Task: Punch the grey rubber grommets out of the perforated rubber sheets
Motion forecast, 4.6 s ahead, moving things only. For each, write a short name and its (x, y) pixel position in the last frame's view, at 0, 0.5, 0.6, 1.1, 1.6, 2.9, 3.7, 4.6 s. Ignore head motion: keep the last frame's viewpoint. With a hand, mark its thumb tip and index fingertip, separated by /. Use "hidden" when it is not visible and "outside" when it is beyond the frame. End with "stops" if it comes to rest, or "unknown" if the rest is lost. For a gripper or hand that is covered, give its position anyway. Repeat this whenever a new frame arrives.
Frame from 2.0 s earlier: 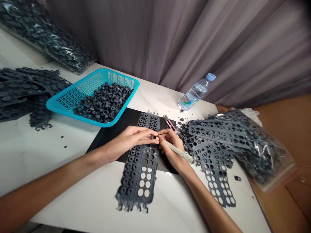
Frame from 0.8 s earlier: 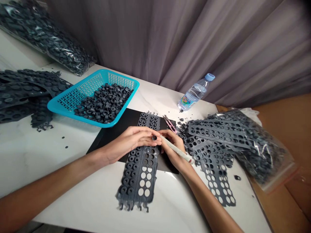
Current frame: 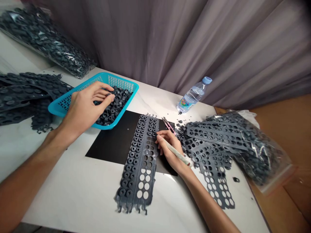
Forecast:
left hand: (114, 96)/(114, 91) (140, 120)/(138, 114) (147, 130)/(145, 123) (154, 152)/(158, 140) (155, 147)/(156, 136) (149, 134)/(149, 129) (152, 156)/(157, 133) (152, 145)/(155, 137)
right hand: (158, 136)/(157, 135) (158, 137)/(156, 135) (157, 137)/(156, 136) (157, 137)/(155, 137) (157, 137)/(155, 137) (159, 136)/(157, 136) (160, 142)/(160, 137) (160, 142)/(161, 140)

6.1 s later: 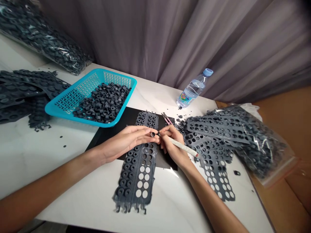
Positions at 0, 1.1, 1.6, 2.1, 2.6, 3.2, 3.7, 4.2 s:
white pen-shaped craft knife: (181, 146) (161, 162) (155, 159) stops
pink thread snips: (168, 120) (168, 120) (167, 120) (188, 118) (162, 135) (164, 135) (162, 136) (161, 135)
left hand: (152, 129)/(159, 132) (158, 140)/(162, 138) (158, 141)/(163, 137) (158, 140)/(160, 136) (155, 133)/(156, 127) stops
right hand: (162, 134)/(162, 134) (157, 140)/(149, 132) (170, 129)/(167, 123) (191, 125)/(187, 121) (166, 142)/(162, 135) (171, 142)/(165, 131) (170, 143)/(165, 129) (169, 143)/(164, 129)

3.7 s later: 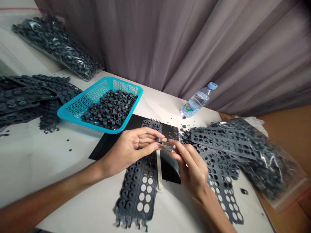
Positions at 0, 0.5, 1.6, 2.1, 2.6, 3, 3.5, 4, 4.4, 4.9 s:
pink thread snips: (168, 146) (167, 146) (167, 146) (171, 144) (168, 146) (170, 146) (174, 136) (174, 136) (172, 138) (172, 144)
grey rubber grommet: (159, 140) (159, 141) (159, 141) (159, 141) (159, 141) (159, 141) (160, 142) (160, 146) stops
left hand: (161, 145)/(163, 139) (161, 145)/(163, 139) (160, 145)/(163, 141) (162, 146)/(163, 140) (161, 145)/(163, 140) (162, 145)/(164, 140) (161, 149)/(165, 141) (161, 152)/(166, 144) (162, 146)/(167, 144) (159, 141)/(166, 144)
right hand: (175, 154)/(171, 140) (174, 154)/(170, 139) (174, 154)/(172, 139) (178, 152)/(175, 139) (175, 153)/(173, 138) (177, 154)/(175, 140) (177, 142)/(174, 131) (176, 142)/(175, 133) (173, 143)/(171, 137) (171, 143)/(172, 139)

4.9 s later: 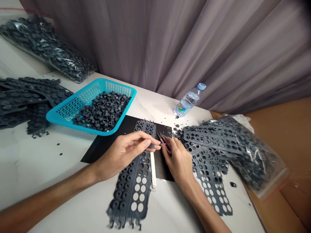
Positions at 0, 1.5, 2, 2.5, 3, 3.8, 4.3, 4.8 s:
grey perforated rubber sheet with grommets: (134, 172) (134, 172) (134, 175) (134, 177) (134, 178) (136, 183) stops
white pen-shaped craft knife: (153, 168) (153, 168) (153, 168) (153, 168) (153, 168) (184, 165) (175, 166) (172, 164)
left hand: (151, 141)/(157, 144) (148, 153)/(148, 140) (149, 155)/(149, 140) (146, 146)/(149, 147) (146, 149)/(147, 148) (147, 154)/(149, 149) (145, 150)/(148, 147) (145, 151)/(148, 149)
right hand: (164, 143)/(166, 139) (191, 135)/(193, 130) (152, 155)/(154, 144) (156, 162)/(149, 149) (158, 159)/(151, 148) (169, 141)/(165, 147) (155, 149)/(154, 149) (152, 153)/(152, 153)

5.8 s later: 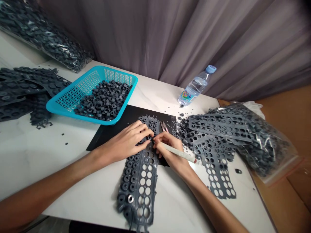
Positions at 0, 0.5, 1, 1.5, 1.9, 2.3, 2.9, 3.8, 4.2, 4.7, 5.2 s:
white pen-shaped craft knife: (177, 152) (176, 154) (179, 152) (178, 152) (181, 161) (196, 146) (182, 154) (180, 149) (180, 149) (175, 151) (182, 148)
left hand: (149, 139)/(152, 137) (151, 125)/(149, 128) (154, 130)/(158, 130) (157, 132)/(163, 133) (155, 136)/(156, 131) (154, 139)/(156, 134) (151, 138)/(152, 135) (152, 139)/(155, 135) (151, 140)/(154, 135) (150, 135)/(154, 136) (151, 134)/(153, 134)
right hand: (156, 140)/(156, 143) (156, 143)/(156, 145) (157, 137)/(156, 142) (157, 138)/(157, 142) (163, 136)/(159, 139) (185, 128)/(182, 131) (161, 138)/(162, 138) (159, 139)/(158, 141) (159, 139)/(158, 141) (158, 141)/(158, 144) (160, 139)/(160, 139)

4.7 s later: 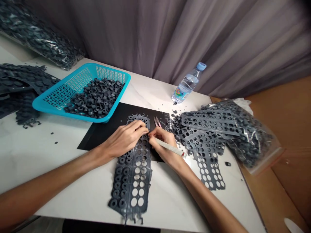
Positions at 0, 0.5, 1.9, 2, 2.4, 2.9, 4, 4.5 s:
white pen-shaped craft knife: (168, 146) (175, 144) (174, 144) (174, 144) (173, 144) (170, 145) (174, 145) (173, 146)
left hand: (144, 132)/(148, 132) (145, 130)/(147, 131) (144, 133)/(149, 131) (144, 133)/(149, 131) (145, 133)/(150, 130) (145, 130)/(148, 132) (147, 129)/(154, 129) (147, 125)/(155, 127)
right hand: (152, 137)/(152, 140) (154, 135)/(154, 135) (152, 135)/(153, 136) (152, 135)/(153, 136) (151, 135)/(152, 137) (152, 136)/(152, 139) (153, 130)/(154, 135) (153, 131)/(154, 135)

